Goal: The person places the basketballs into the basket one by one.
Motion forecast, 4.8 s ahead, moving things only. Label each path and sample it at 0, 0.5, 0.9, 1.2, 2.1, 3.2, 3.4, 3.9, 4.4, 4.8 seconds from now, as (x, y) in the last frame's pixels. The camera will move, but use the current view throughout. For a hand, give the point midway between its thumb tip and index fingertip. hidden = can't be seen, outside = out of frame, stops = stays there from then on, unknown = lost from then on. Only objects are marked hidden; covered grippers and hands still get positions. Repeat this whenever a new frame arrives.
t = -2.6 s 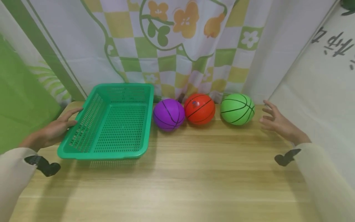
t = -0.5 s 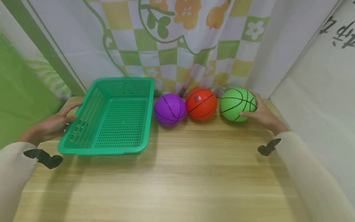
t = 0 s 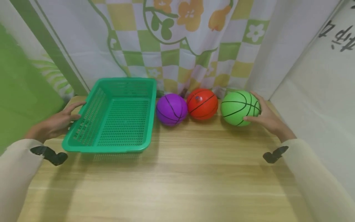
green basketball: (240, 109) (238, 110) (235, 111) (229, 111) (202, 109) (157, 109) (152, 108) (135, 113) (125, 119) (123, 123)
right hand: (249, 104) (247, 107) (244, 107) (239, 106) (212, 104) (166, 102) (162, 102) (144, 107) (133, 113) (128, 122)

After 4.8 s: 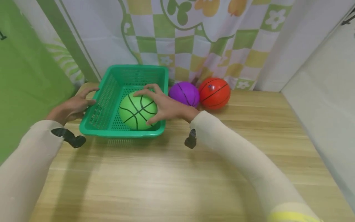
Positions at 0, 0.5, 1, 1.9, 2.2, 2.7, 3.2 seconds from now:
right hand: (143, 110) (140, 116) (141, 117) (156, 103) (168, 101) (184, 97) (203, 91)

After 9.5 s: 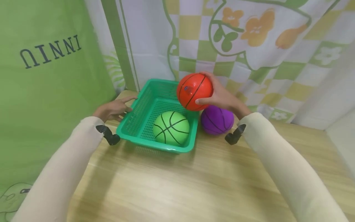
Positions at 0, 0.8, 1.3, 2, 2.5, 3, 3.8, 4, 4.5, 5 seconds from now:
red basketball: (195, 92) (182, 94) (178, 98) (177, 100) (181, 102) stops
right hand: (200, 87) (184, 91) (180, 96) (179, 97) (182, 97) (197, 102) (226, 109) (234, 109) (247, 117) (239, 118)

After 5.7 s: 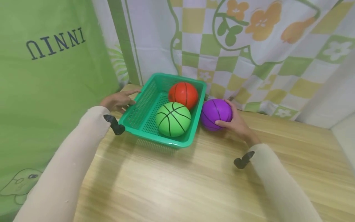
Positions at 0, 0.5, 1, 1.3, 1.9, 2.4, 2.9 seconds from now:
purple basketball: (216, 115) (219, 110) (220, 97) (210, 86) (173, 77) (151, 83) (149, 89)
right hand: (223, 110) (226, 106) (230, 93) (221, 82) (185, 76) (159, 81) (154, 91)

